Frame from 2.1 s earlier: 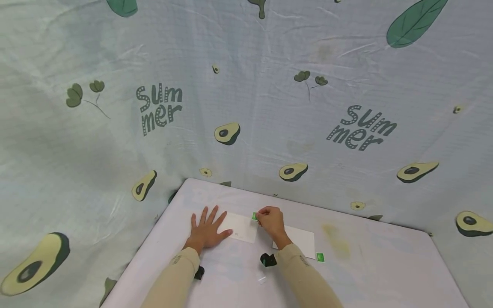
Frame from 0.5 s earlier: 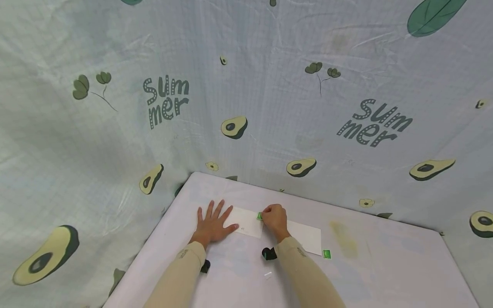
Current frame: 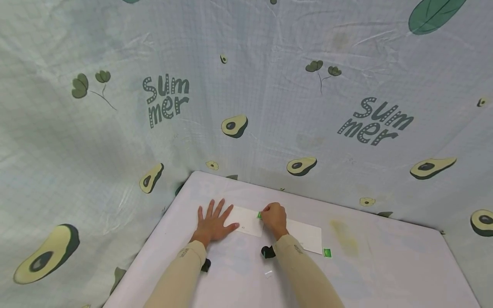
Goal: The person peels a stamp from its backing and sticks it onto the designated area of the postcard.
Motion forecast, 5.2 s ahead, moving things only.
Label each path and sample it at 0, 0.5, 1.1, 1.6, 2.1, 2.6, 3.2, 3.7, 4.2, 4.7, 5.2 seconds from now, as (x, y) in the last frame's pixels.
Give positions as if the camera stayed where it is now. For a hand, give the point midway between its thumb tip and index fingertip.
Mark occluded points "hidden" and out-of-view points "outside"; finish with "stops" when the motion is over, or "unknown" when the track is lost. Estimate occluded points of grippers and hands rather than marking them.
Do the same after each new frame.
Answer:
right hand: (260, 215) (259, 216) (258, 215) (259, 212) (262, 212) (261, 214) (261, 218) (265, 211) (276, 202) (288, 200) (299, 200)

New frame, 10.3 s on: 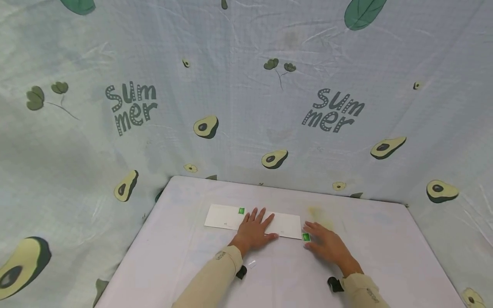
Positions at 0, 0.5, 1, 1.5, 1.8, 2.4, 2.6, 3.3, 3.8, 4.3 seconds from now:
small green stamp: (306, 237) (306, 237) (305, 237) (305, 234) (306, 231) (309, 222) (308, 219) (303, 212) (300, 215) (294, 217)
right hand: (301, 236) (303, 241) (302, 238) (303, 233) (303, 230) (305, 223) (304, 220) (299, 212) (295, 213) (292, 215)

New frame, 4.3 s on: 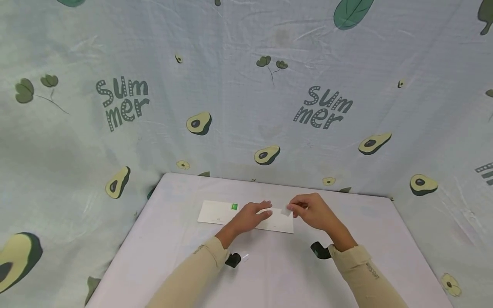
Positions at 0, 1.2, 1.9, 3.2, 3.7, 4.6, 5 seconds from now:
left hand: (269, 208) (277, 212) (277, 211) (276, 211) (276, 210) (281, 208) (280, 208)

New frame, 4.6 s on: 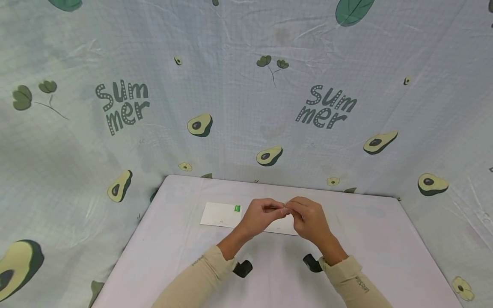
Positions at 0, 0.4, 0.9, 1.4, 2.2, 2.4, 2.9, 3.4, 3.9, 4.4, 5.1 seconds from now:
small green stamp: (286, 209) (285, 208) (285, 209) (284, 208) (281, 202) (279, 201) (277, 200) (274, 198) (274, 198) (281, 202) (282, 206)
clear stamp backing film: hidden hidden hidden (288, 207) (302, 207) (308, 212) (318, 223) (315, 233) (307, 236) (299, 245) (299, 245)
left hand: (283, 211) (282, 211) (282, 209) (282, 210) (276, 203) (274, 202) (272, 201) (270, 200) (269, 199) (276, 202) (278, 205)
right hand: (285, 208) (286, 207) (285, 210) (285, 210) (300, 208) (306, 214) (317, 224) (314, 234) (305, 237) (294, 219) (282, 209)

